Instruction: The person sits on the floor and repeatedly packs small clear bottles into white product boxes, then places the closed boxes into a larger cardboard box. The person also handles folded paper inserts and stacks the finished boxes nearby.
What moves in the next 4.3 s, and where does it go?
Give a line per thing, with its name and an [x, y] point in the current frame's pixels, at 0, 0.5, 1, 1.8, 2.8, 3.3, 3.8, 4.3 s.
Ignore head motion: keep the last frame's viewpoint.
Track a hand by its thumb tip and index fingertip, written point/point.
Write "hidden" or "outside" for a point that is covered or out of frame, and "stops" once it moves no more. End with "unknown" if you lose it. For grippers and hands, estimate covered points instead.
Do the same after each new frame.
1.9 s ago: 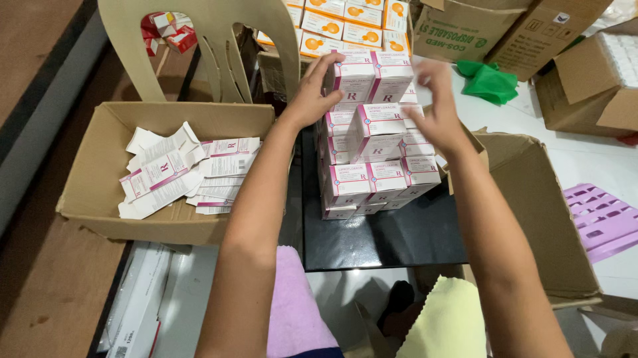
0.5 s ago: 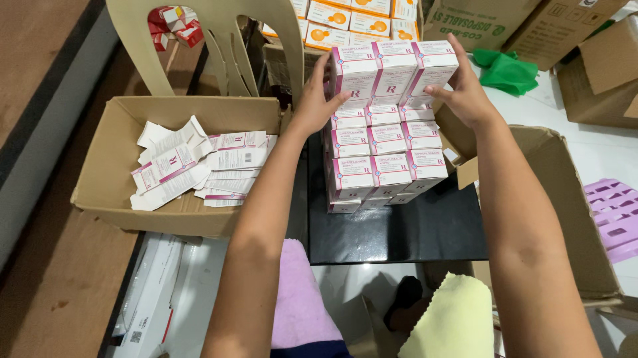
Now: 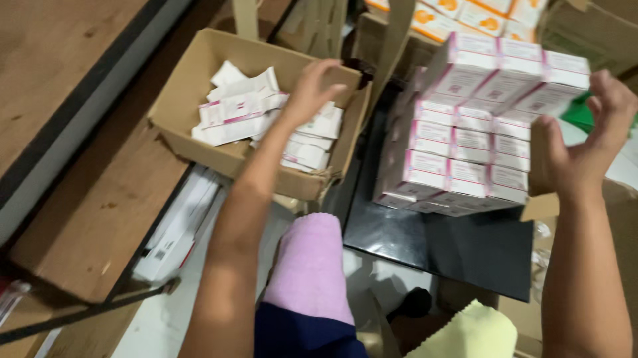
white and pink product box: [321, 111] [312, 103] [392, 134] [460, 256] [455, 245] [434, 220] [444, 219] [444, 219]
left hand: [340, 89]/[336, 65] [307, 115]/[309, 111] [355, 125]/[346, 91] [459, 273]/[460, 224] [431, 291]/[446, 221] [434, 246]/[412, 199] [465, 302]/[474, 280] [467, 302]/[478, 280]
right hand: [543, 121]/[592, 90] [346, 175]/[345, 159] [411, 177]/[458, 137] [486, 256]/[501, 237] [486, 244]/[460, 236] [474, 245]/[469, 236] [531, 176]/[533, 170] [514, 167]/[508, 155]

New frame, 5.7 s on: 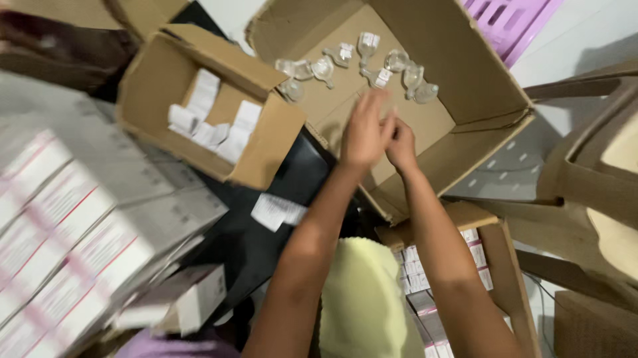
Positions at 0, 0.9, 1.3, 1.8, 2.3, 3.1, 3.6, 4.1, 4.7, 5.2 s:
small clear bottle: hidden [358, 84] [378, 92] [373, 81] [335, 195] [294, 248] [298, 246] [299, 248] [301, 241] [297, 245]
small clear bottle: [425, 93] [425, 93] [408, 114] [384, 143] [381, 166] [321, 174] stops
folded white paper insert: [277, 212] [277, 212] [277, 212] [277, 212] [277, 212] [277, 212] [277, 212] [304, 228] [302, 265] [278, 276]
left hand: [393, 109]/[385, 88] [384, 96]/[367, 67] [385, 94]/[374, 84] [380, 81]/[370, 68] [347, 197]/[327, 180] [307, 262]/[286, 238] [311, 258]/[290, 234] [307, 257]/[285, 233] [309, 252]/[295, 229] [318, 263]/[260, 239]
right hand: [380, 128]/[379, 125] [356, 99]/[354, 85] [399, 83]/[411, 63] [384, 141]/[391, 137] [364, 170]/[373, 159] [314, 210]/[321, 194] [324, 200]/[327, 192] [324, 209]/[326, 198] [331, 219]/[337, 221] [311, 223]/[309, 219]

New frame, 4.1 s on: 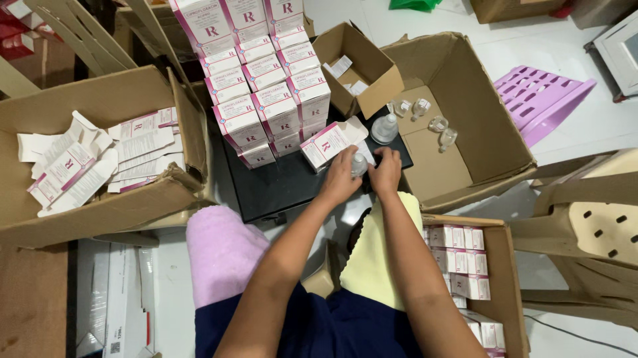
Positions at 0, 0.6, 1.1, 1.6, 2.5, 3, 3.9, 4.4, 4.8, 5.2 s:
white and pink product box: [328, 144] [328, 144] [328, 144] [328, 144] [322, 148] [305, 174] [294, 175] [301, 169] stops
small clear bottle: [358, 164] [356, 167] [356, 163] [356, 164] [371, 163] [339, 163] [305, 169] [295, 167] [301, 167] [303, 170]
folded white paper insert: [366, 152] [374, 149] [356, 149] [353, 174] [359, 167] [308, 167] [269, 174] hidden hidden hidden
left hand: [358, 176]/[356, 146] [358, 178]/[357, 154] [365, 182]/[330, 152] [360, 176]/[338, 153] [350, 147]/[352, 142] [309, 190]/[302, 169] [302, 190]/[284, 170] [302, 189]/[283, 153] [303, 189]/[285, 165] [304, 189]/[286, 164]
right hand: [370, 164]/[376, 155] [386, 151]/[391, 152] [373, 148]/[374, 142] [371, 174]/[372, 159] [362, 173]/[378, 157] [327, 185]/[338, 152] [309, 186]/[301, 152] [308, 184]/[285, 154] [319, 177]/[288, 154] [313, 179]/[293, 165]

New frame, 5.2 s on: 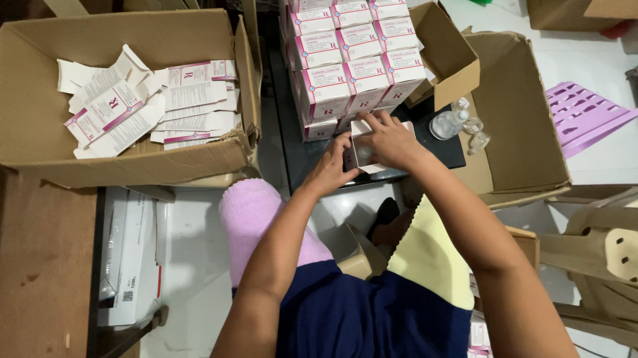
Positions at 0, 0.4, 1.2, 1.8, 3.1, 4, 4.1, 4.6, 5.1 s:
white and pink product box: [367, 149] [367, 150] [364, 154] [358, 154] outside stops
white and pink product box: [106, 112] [106, 112] [106, 112] [106, 112] [106, 112] [80, 97] [74, 82] [330, 104] [407, 150]
left hand: [359, 172]/[348, 143] [359, 173]/[349, 146] [365, 166]/[353, 144] [361, 173]/[340, 140] [279, 56]/[258, 25] [116, 80]/[115, 84] [80, 67]/[83, 65] [329, 112]/[322, 93] [441, 209]/[434, 178]
right hand: [375, 164]/[357, 146] [376, 165]/[355, 148] [385, 146]/[387, 136] [359, 171]/[360, 161] [354, 16]/outside [269, 130]/[256, 115] [272, 130]/[260, 112] [295, 152]/[368, 81] [386, 173]/[450, 130]

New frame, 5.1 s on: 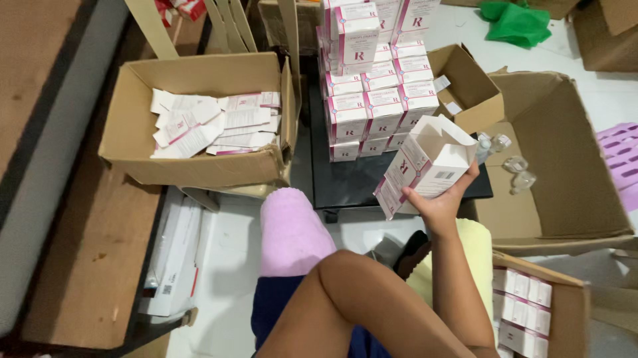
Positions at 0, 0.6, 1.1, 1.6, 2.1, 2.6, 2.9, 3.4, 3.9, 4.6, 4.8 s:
white and pink product box: [424, 167] [432, 160] [393, 175] [396, 180] [413, 188] [401, 181] [398, 180] [395, 181] [394, 180] [383, 177] [380, 174]
left hand: [442, 210]/[434, 182] [452, 218]/[441, 179] [392, 186]/[371, 150] [395, 199]/[390, 173] [411, 228]/[402, 168] [403, 204]/[391, 164] [403, 205]/[393, 167] [405, 204]/[387, 161] [402, 202]/[378, 155] [395, 186]/[373, 150] [385, 186]/[366, 149]
right hand: [405, 188]/[466, 151] [419, 184]/[474, 151] [410, 185]/[428, 156] [387, 184]/[408, 154] [426, 175]/[415, 154] [421, 174]/[419, 160] [413, 182]/[413, 158] [398, 189]/[400, 168] [390, 200]/[388, 170] [407, 176]/[392, 176] [404, 174]/[399, 170]

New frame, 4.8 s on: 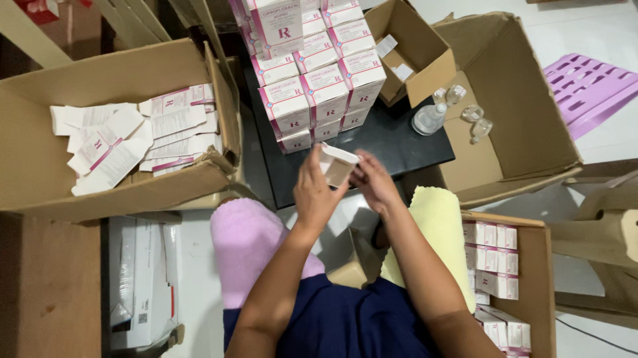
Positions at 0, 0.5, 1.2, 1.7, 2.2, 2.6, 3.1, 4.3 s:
white and pink product box: [337, 165] [318, 161] stops
small clear bottle: [429, 119] [429, 119] [429, 119] [429, 119] [429, 119] [429, 119] [434, 118] [415, 150]
folded white paper insert: hidden hidden hidden [411, 66] [476, 139] [419, 149] [440, 134] [405, 153]
left hand: [345, 178]/[315, 144] [378, 195]/[355, 178] [394, 194]/[389, 170] [395, 193]/[392, 169] [433, 148]/[416, 121] [398, 162]/[384, 148] [441, 139]/[417, 107] [382, 209]/[363, 185]
right hand: [363, 156]/[358, 151] [413, 58]/[414, 52] [403, 78]/[404, 76] [423, 64]/[425, 61] [481, 145]/[487, 144] [452, 148]/[453, 146] [452, 134]/[457, 128] [398, 167]/[410, 141]

